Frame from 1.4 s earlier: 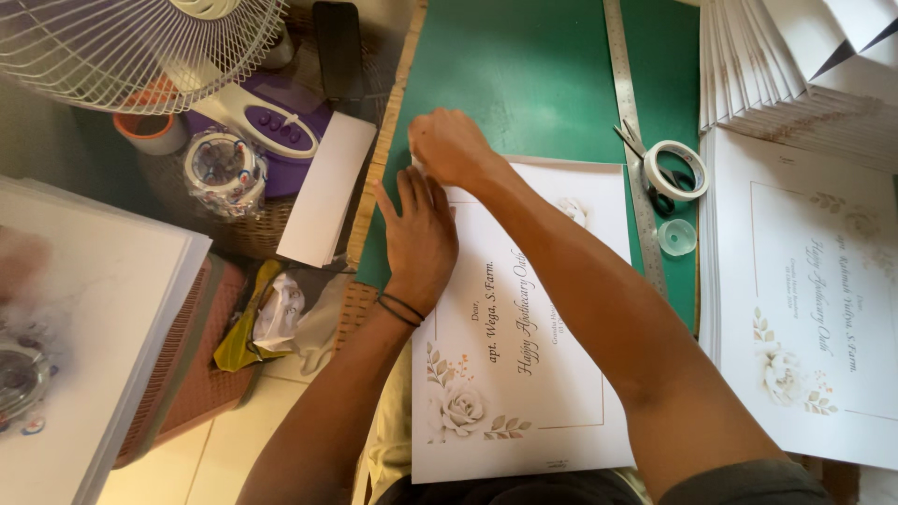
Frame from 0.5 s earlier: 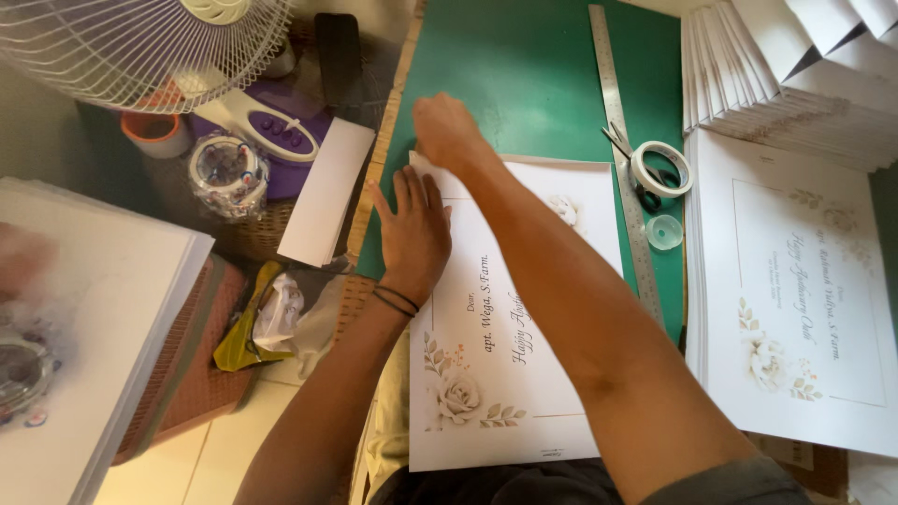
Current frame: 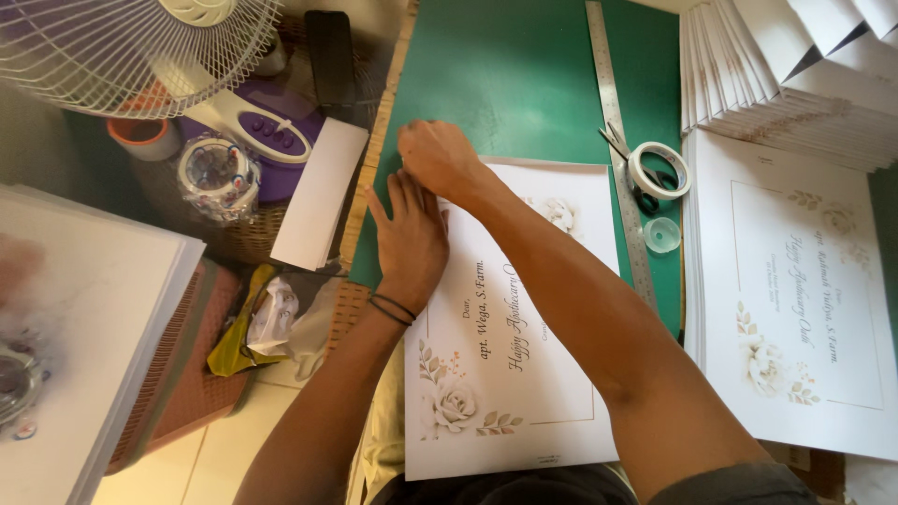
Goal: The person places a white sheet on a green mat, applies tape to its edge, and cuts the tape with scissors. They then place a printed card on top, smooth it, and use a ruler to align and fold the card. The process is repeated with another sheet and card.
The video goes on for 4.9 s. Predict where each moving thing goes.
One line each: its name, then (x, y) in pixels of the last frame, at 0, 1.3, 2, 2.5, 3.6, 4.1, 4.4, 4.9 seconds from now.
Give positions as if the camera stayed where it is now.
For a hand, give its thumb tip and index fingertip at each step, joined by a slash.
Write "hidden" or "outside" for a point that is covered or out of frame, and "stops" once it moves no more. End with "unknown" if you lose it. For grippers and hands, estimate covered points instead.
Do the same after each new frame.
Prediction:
left hand: (442, 209)/(416, 174) (445, 209)/(418, 174) (444, 209)/(417, 175) (444, 208)/(418, 174) (446, 211)/(417, 176) (450, 211)/(420, 177) (446, 208)/(418, 175) (426, 200)/(414, 161)
right hand: (411, 153)/(416, 152) (409, 141)/(414, 132) (423, 163)/(430, 162) (425, 156)/(420, 149) (894, 239)/(894, 239) (801, 235)/(815, 212) (545, 188)/(551, 150) (562, 181)/(566, 183)

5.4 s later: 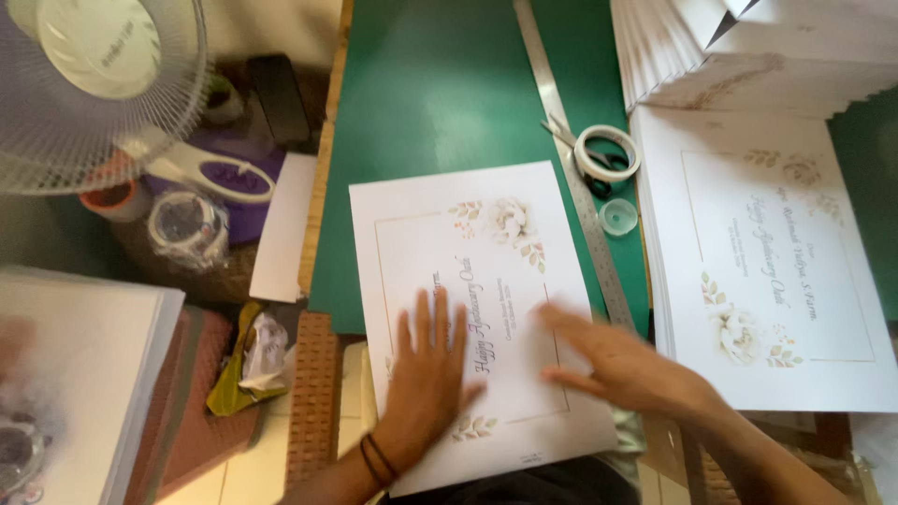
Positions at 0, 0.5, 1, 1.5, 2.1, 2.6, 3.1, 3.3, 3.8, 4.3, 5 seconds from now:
floral printed card (Wega): (477, 320) (469, 303) (465, 294) (456, 223) (436, 212) (430, 218) (427, 216) (423, 211) (421, 211) (421, 211) (434, 214)
long steel ruler: (572, 168) (558, 185) (565, 192) (514, 191) (459, 189) (453, 199) (450, 199) (446, 192) (444, 188) (447, 188) (459, 203)
left hand: (479, 386)/(456, 310) (501, 421)/(517, 361) (510, 390)/(525, 355) (462, 372)/(473, 269) (439, 149)/(394, 100) (442, 128)/(417, 84) (439, 127)/(415, 85) (440, 124)/(414, 84) (439, 122)/(414, 84) (450, 121)/(417, 85) (466, 207)/(432, 114)
right hand: (551, 379)/(543, 314) (617, 358)/(600, 295) (650, 322)/(614, 285) (557, 336)/(539, 291) (493, 345)/(501, 281) (492, 328)/(499, 281) (493, 328)/(505, 270) (492, 328)/(507, 269) (486, 334)/(504, 272) (488, 334)/(502, 277) (590, 284)/(575, 280)

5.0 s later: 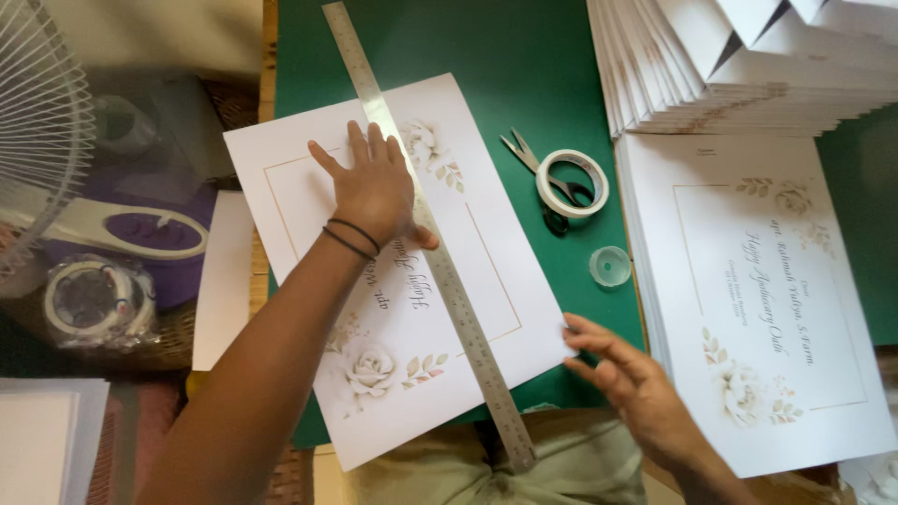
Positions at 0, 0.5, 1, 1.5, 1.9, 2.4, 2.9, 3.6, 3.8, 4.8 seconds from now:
floral printed card (Wega): (397, 264) (405, 265) (388, 271) (395, 267) (412, 261) (407, 261) (379, 272) (373, 273) stops
long steel ruler: (427, 236) (422, 228) (427, 231) (435, 242) (458, 332) (555, 431) (424, 269) (418, 246) (418, 247) (518, 288)
small clear round plastic cap: (609, 267) (609, 267) (609, 267) (609, 267) (609, 267) (609, 267) (621, 270) (382, 79) (380, 61) (595, 256)
left hand: (435, 255)/(387, 140) (437, 260)/(390, 147) (429, 252)/(398, 137) (444, 245)/(393, 135) (393, 223)/(358, 175) (383, 226)/(351, 180) (465, 300)/(390, 202) (454, 319)/(409, 203) (454, 318)/(407, 203) (494, 424)/(469, 303)
right hand: (588, 365)/(568, 345) (644, 304)/(569, 296) (389, 34)/(382, 42) (502, 476)/(522, 386) outside/(496, 449) (535, 410)/(529, 399) (590, 311)/(596, 273) (385, 95)/(381, 99) (374, 83)/(381, 74) (524, 450)/(531, 428)

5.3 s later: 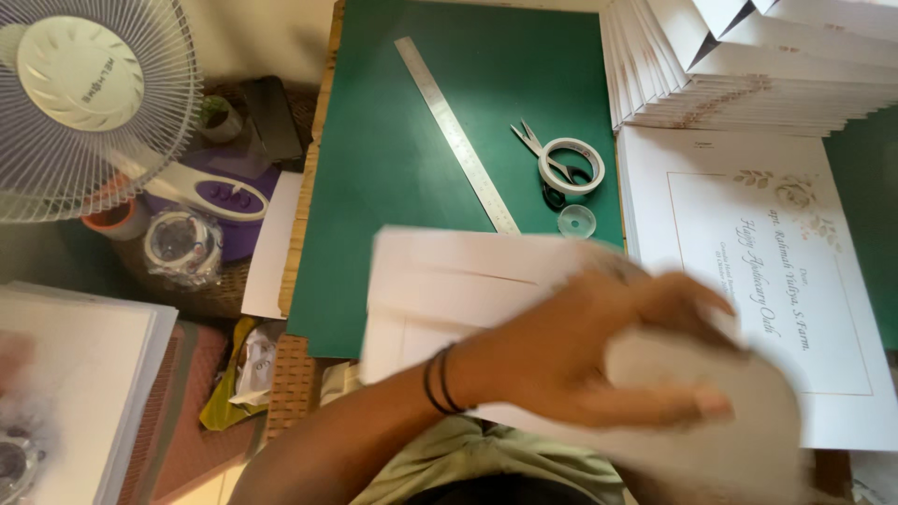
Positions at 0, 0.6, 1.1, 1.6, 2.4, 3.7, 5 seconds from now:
floral printed card (Wega): (561, 337) (402, 289) (409, 291) (402, 290) (395, 260) (394, 258) (395, 249)
long steel ruler: (481, 182) (472, 184) (467, 202) (452, 172) (433, 213) (433, 214) (437, 220)
left hand: (681, 417)/(684, 350) (396, 205)/(364, 165) (390, 157)/(366, 141) (380, 150)/(342, 114) (426, 160)/(404, 119) (424, 164)/(400, 121) (447, 269)/(422, 174)
right hand: (592, 332)/(535, 316) (546, 365)/(553, 307) (540, 359)/(526, 309) (523, 351)/(509, 301) (462, 370)/(471, 314) (463, 374)/(475, 311) (480, 424)/(486, 345)

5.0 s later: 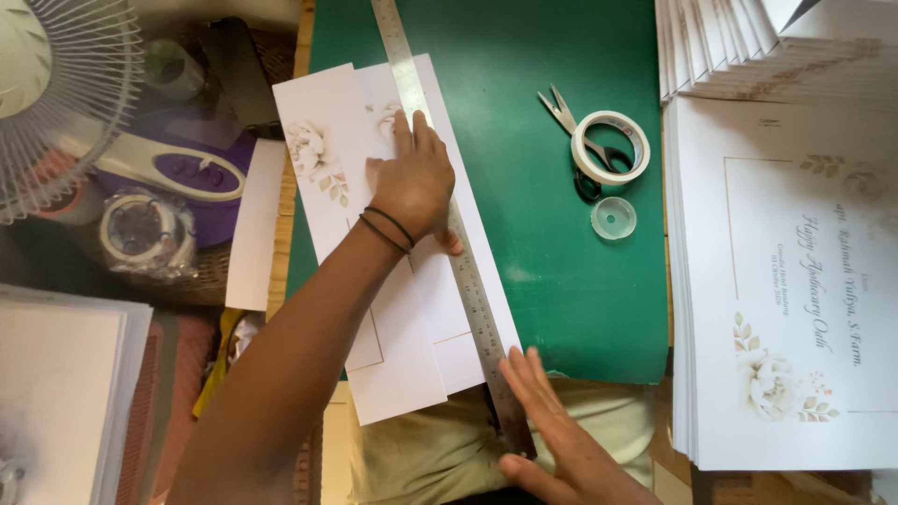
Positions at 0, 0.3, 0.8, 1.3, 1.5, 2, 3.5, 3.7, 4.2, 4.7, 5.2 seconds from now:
floral printed card (Wega): (393, 238) (395, 243) (400, 245) (374, 255) (402, 244) (397, 249) (380, 232) (381, 240) (369, 261) (473, 318) (881, 307)
long steel ruler: (449, 217) (454, 216) (460, 214) (443, 212) (459, 206) (470, 211) (448, 223) (449, 226) (467, 227) (524, 202) (524, 202)
small clear round plastic cap: (612, 217) (612, 217) (612, 217) (612, 217) (612, 217) (612, 217) (457, 170) (529, 384) (603, 232) stops
left hand: (455, 264)/(424, 143) (461, 266)/(427, 137) (462, 256)/(434, 129) (464, 261)/(421, 127) (475, 252)/(428, 128) (480, 259)/(464, 191) (465, 293)/(425, 183) (469, 298)/(434, 183) (495, 349)/(455, 236) (536, 461)/(532, 396) (523, 424)/(516, 360)
right hand: (499, 463)/(504, 365) (548, 367)/(538, 324) (420, 5)/(402, 16) (503, 459)/(503, 389) (571, 422)/(539, 405) (524, 443)/(521, 353) (455, 175)/(464, 173) (534, 403)/(522, 384) outside/(495, 491) (556, 410)/(557, 444) (861, 453)/(812, 466)

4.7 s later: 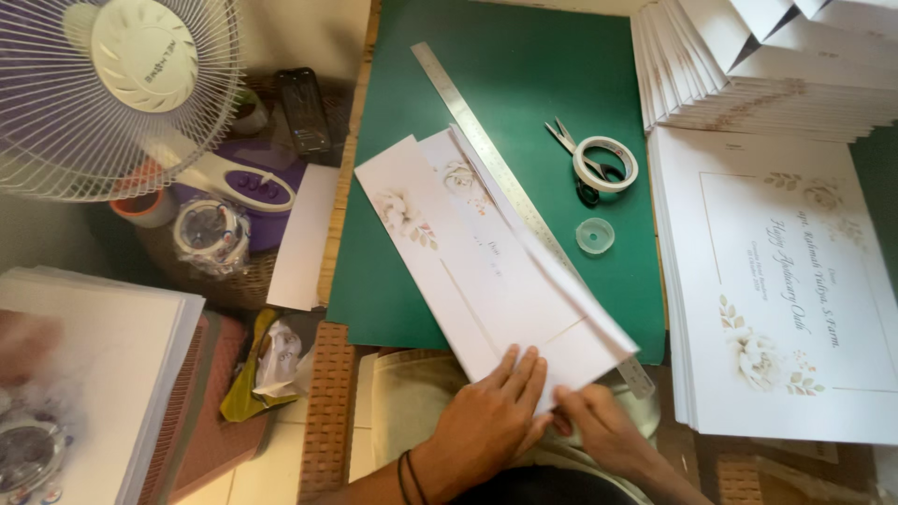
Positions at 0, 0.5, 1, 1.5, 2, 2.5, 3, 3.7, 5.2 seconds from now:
floral printed card (Wega): (491, 274) (817, 291) outside outside outside outside outside hidden hidden
white tape roll: (605, 164) (605, 164) (605, 164) (605, 164) (605, 164) (605, 164) (605, 164) (605, 164) (535, 199)
floral printed card (Rahmah): (772, 281) (772, 281) (772, 281) (772, 281) (772, 281) (772, 281) (779, 271) (730, 261) (340, 333)
left hand: (542, 417)/(537, 360) (529, 378)/(523, 326) (515, 349)/(515, 317) (503, 341)/(510, 316) (500, 338)/(507, 316) (501, 337)/(507, 315) (499, 336)/(505, 314) (502, 348)/(512, 312) (214, 347)/(205, 331)
right hand: (558, 388)/(560, 424) (828, 428)/(787, 442) (711, 442)/(682, 410) (723, 449)/(681, 409) (722, 446)/(679, 405) (727, 444)/(696, 409) (718, 425)/(722, 403) (546, 400)/(521, 396) (545, 241)/(545, 225)

